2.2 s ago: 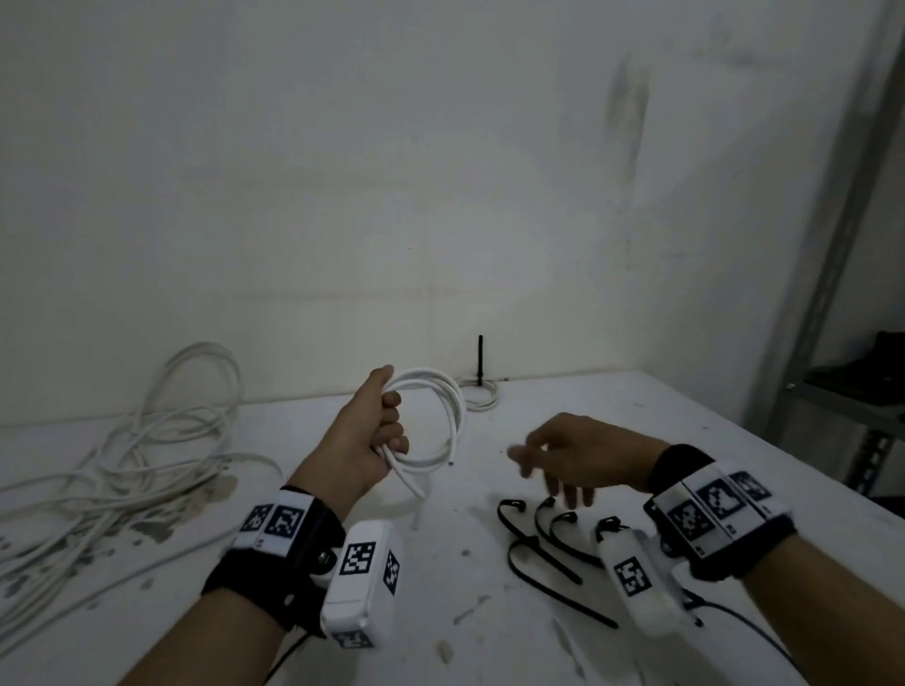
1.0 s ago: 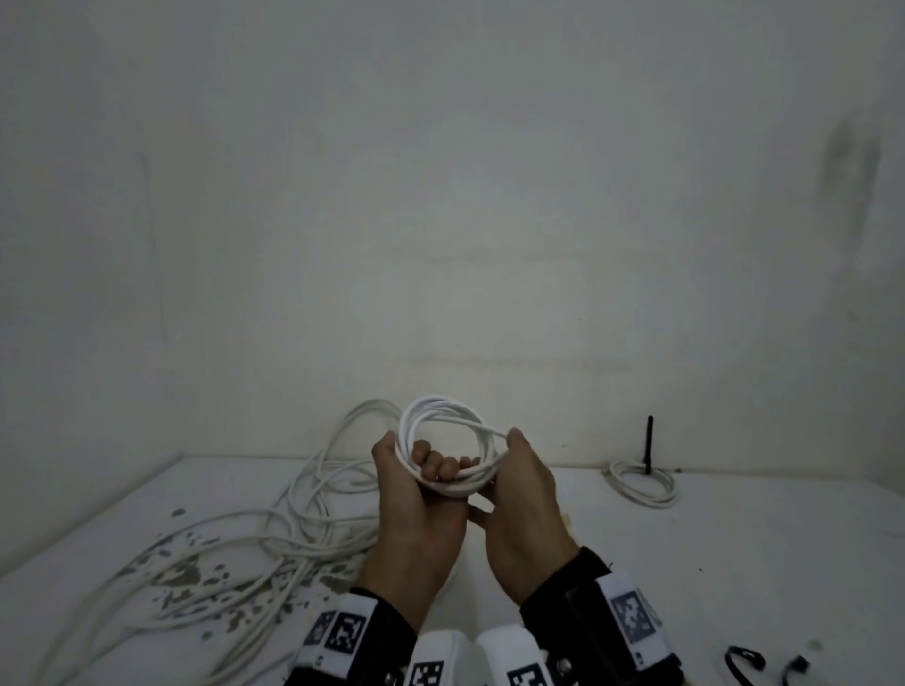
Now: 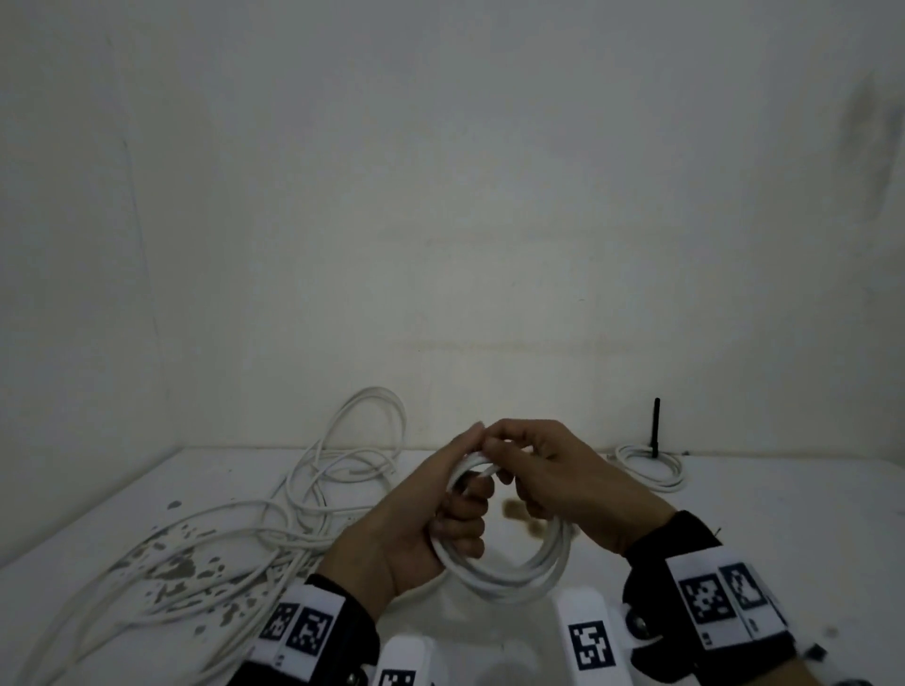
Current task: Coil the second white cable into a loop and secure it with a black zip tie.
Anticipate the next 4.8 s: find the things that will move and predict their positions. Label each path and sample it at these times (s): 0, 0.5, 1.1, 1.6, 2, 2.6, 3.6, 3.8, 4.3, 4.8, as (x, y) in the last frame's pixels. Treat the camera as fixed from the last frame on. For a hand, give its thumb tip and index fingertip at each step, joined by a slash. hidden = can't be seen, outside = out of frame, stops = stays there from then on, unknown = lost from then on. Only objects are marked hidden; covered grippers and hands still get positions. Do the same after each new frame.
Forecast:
coiled white cable: (502, 530) (484, 474) (473, 501) (482, 510) (487, 501) (493, 503) (481, 497) (481, 509) (495, 486) (478, 512)
left hand: (489, 428)/(477, 493) (446, 411)/(448, 451) (453, 427)/(433, 468) (471, 424)/(453, 475) (477, 424)/(446, 461) (478, 424)/(472, 456) (468, 422)/(470, 454) (471, 432)/(459, 459) (465, 408)/(479, 433) (487, 426)/(464, 473)
right hand: (481, 439)/(472, 466) (505, 436)/(501, 422) (493, 457)/(457, 404) (501, 463)/(461, 428) (486, 449)/(472, 404) (495, 432)/(481, 435) (483, 445)/(505, 452) (475, 474)/(505, 467) (500, 437)/(525, 449) (480, 465)/(479, 465)

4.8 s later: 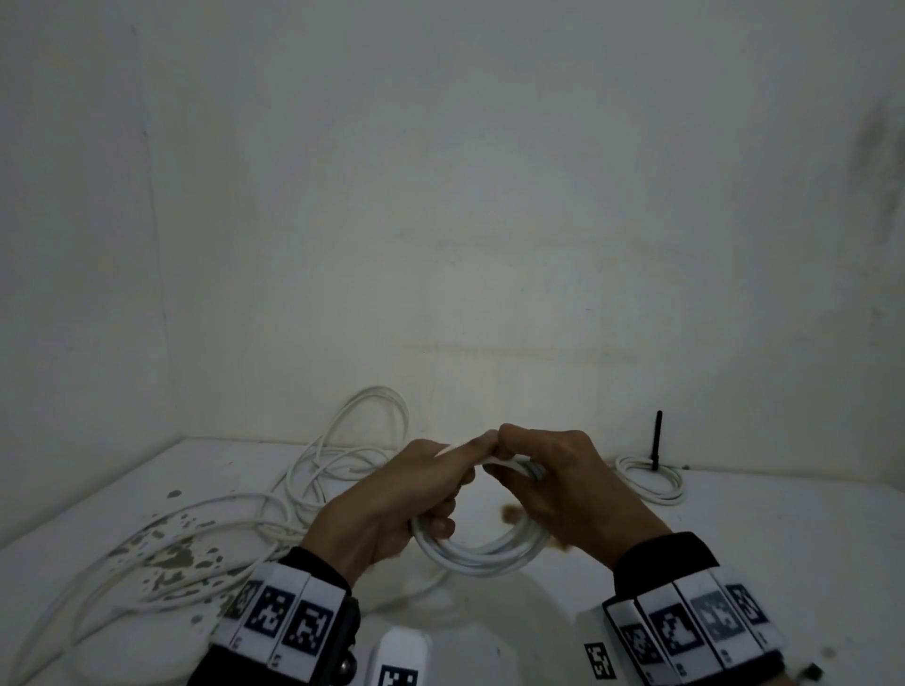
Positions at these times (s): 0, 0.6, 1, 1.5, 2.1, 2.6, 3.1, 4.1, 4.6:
coiled white cable: (481, 513) (487, 490) (471, 520) (526, 535) (680, 564) (721, 584) (666, 562) (466, 510) (468, 514)
black zip tie: hidden hidden hidden hidden outside outside outside (470, 452) (468, 437)
left hand: (493, 428)/(468, 474) (473, 410)/(476, 457) (479, 441)/(469, 493) (532, 448)/(534, 487) (659, 484)/(673, 513) (719, 514)/(726, 552) (667, 497)/(673, 530) (461, 440)/(463, 468) (466, 434)/(483, 443)
right hand: (484, 467)/(484, 466) (502, 449)/(505, 454) (481, 477)/(488, 485) (536, 487)/(541, 495) (687, 516)/(684, 509) (788, 663)/(815, 685) (758, 610)/(776, 636) (484, 463)/(465, 456) (485, 465)/(460, 459)

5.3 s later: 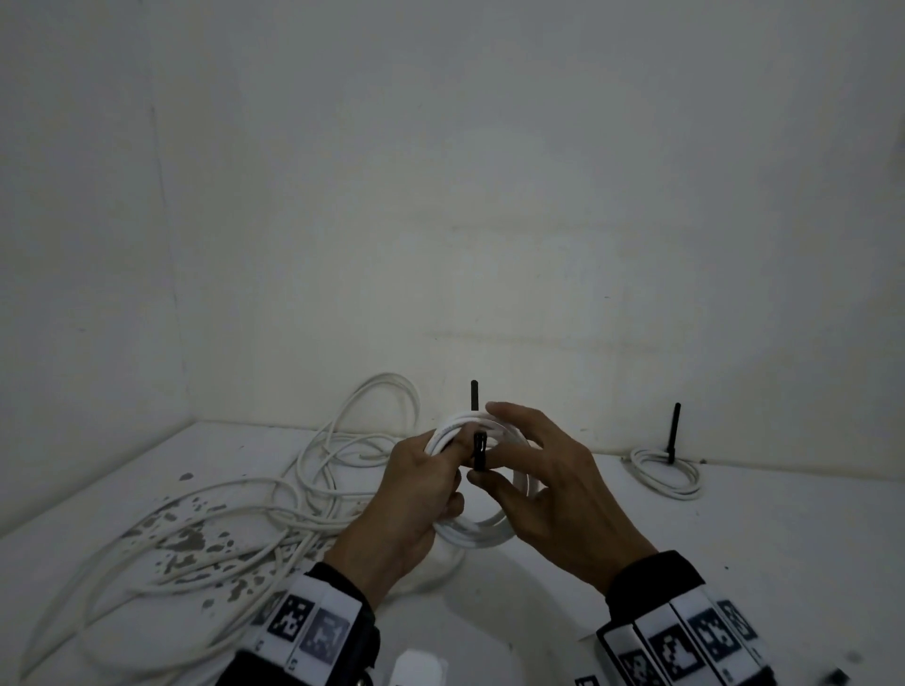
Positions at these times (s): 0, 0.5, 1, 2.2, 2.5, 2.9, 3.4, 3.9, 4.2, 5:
coiled white cable: (481, 481) (480, 487) (494, 498) (481, 498) (474, 495) (483, 495) (501, 497) (530, 526) (531, 530) (491, 473)
black zip tie: (478, 438) (502, 420) (523, 463) (524, 452) (513, 448) (531, 464) (538, 461) (555, 436) (550, 437) (525, 459)
left hand: (471, 433)/(483, 448) (482, 431)/(489, 458) (504, 453)/(506, 478) (487, 467)/(489, 495) (495, 443)/(489, 480) (505, 450)/(498, 485) (516, 447)/(508, 487) (539, 465)/(549, 484) (530, 423)/(540, 466) (518, 434)/(513, 481)
right hand: (479, 477)/(471, 459) (494, 432)/(497, 436) (537, 419)/(527, 414) (488, 469)/(491, 423) (489, 492)/(494, 411) (495, 480)/(506, 441) (522, 416)/(506, 428) (574, 398)/(574, 415) (559, 385)/(562, 403) (526, 443)/(520, 477)

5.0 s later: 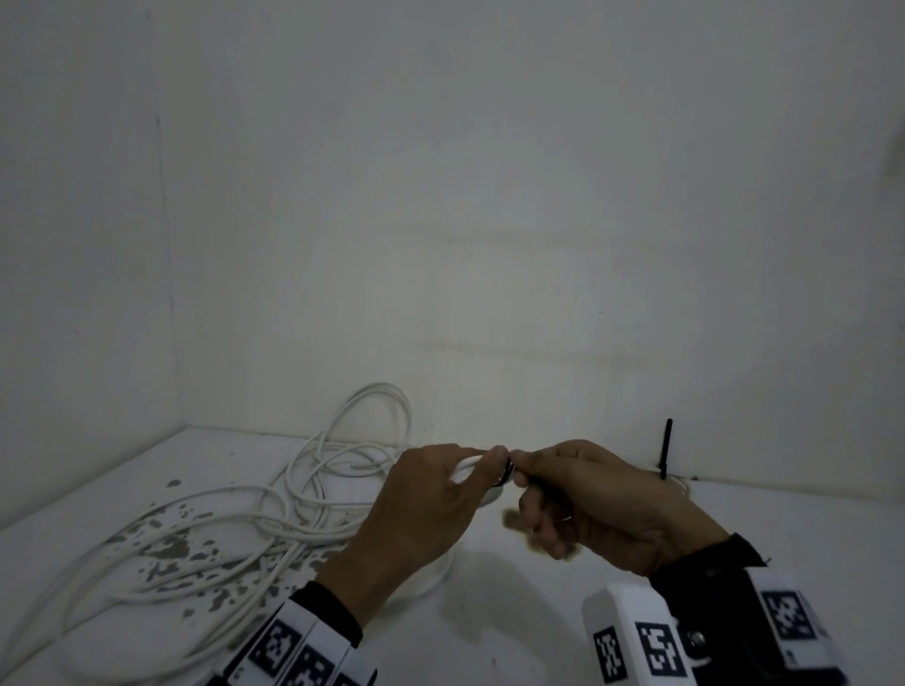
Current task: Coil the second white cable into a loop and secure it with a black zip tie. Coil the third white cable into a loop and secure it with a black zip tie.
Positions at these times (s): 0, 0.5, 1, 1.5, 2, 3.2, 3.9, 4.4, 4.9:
coiled white cable: (477, 485) (455, 474) (452, 482) (461, 486) (468, 505) (577, 516) (587, 482) (578, 484) (578, 484)
black zip tie: (509, 471) (484, 438) (489, 439) (485, 446) (497, 467) (578, 460) (577, 441) stops
left hand: (505, 446)/(499, 494) (465, 400)/(475, 453) (467, 410)/(480, 463) (472, 414)/(474, 476) (475, 426)/(501, 472) (526, 489)/(540, 494) (539, 461)/(549, 461) (506, 441)/(507, 450) (257, 491)/(272, 481)
right hand: (513, 456)/(506, 490) (482, 448)/(460, 460) (487, 443)/(481, 449) (493, 455)/(501, 459) (496, 462)/(519, 480) (605, 518)/(612, 528) (634, 484)/(628, 493) (600, 468)/(592, 480) (335, 534)/(335, 502)

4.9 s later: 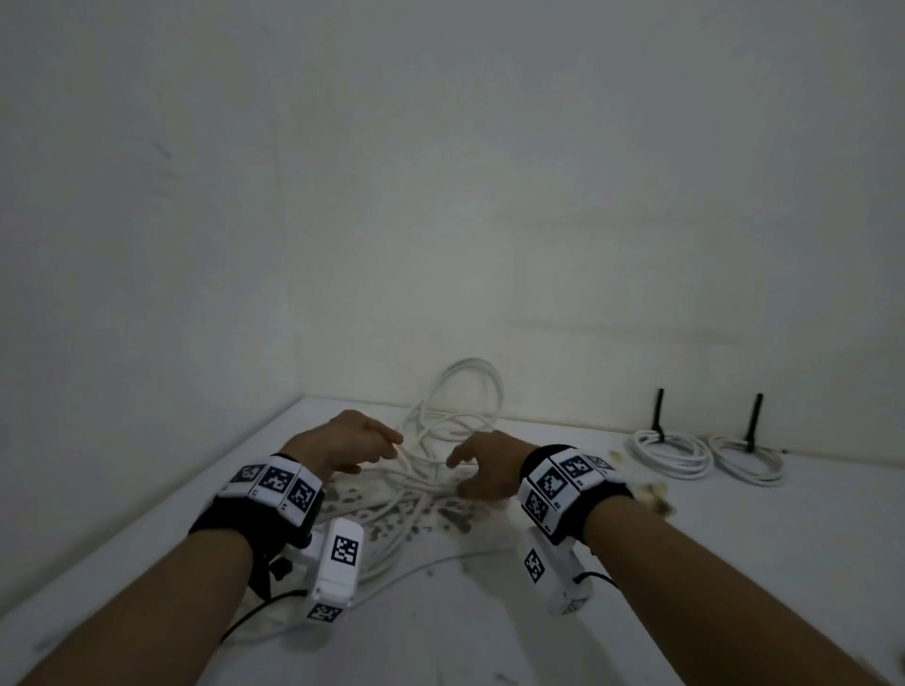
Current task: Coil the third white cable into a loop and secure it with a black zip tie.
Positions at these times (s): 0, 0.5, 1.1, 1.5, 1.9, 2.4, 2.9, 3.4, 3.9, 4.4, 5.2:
long white cable: (420, 484) (423, 392) (586, 240) (530, 404) (543, 462) (616, 381) (567, 378) (541, 377) (513, 414) (511, 416) (566, 425)
left hand: (393, 450)/(401, 442) (414, 452)/(401, 416) (419, 351)/(402, 390) (419, 318)/(430, 312) (501, 290)/(515, 287) (587, 372)/(596, 414) (532, 354)/(514, 396) (462, 338)/(449, 383) (448, 353)/(451, 376) (463, 353)/(471, 370) (558, 382)/(559, 414)
right hand: (458, 487)/(450, 462) (422, 378)/(437, 380) (679, 137)/(665, 171) (573, 373)/(583, 396) (589, 466)/(596, 484) (686, 351)/(680, 379) (658, 353)/(659, 381) (663, 386)/(663, 439) (568, 466)/(599, 483) (535, 505)/(566, 504) (568, 398)/(596, 407)

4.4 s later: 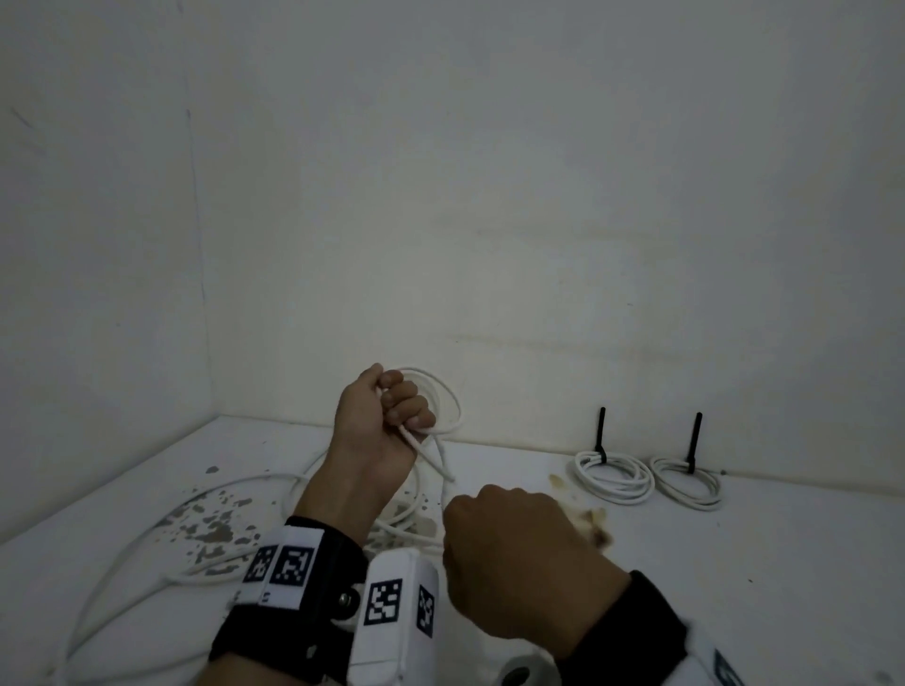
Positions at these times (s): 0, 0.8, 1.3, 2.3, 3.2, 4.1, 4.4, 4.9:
long white cable: (438, 438) (499, 449) (469, 447) (500, 437) (510, 434) (453, 430) (453, 410) (437, 391)
left hand: (382, 367)/(385, 386) (483, 400)/(480, 437) (416, 371)/(408, 399) (454, 379)/(446, 422) (481, 385)/(479, 442) (400, 374)/(392, 419) (393, 352)/(392, 395) (343, 363)/(339, 382)
right hand: (448, 547)/(478, 547) (486, 418)/(520, 428) (537, 434)/(529, 480) (508, 456)/(545, 444) (499, 417)/(492, 424) (603, 475)/(587, 432) (478, 512)/(501, 458) (536, 461)/(541, 497)

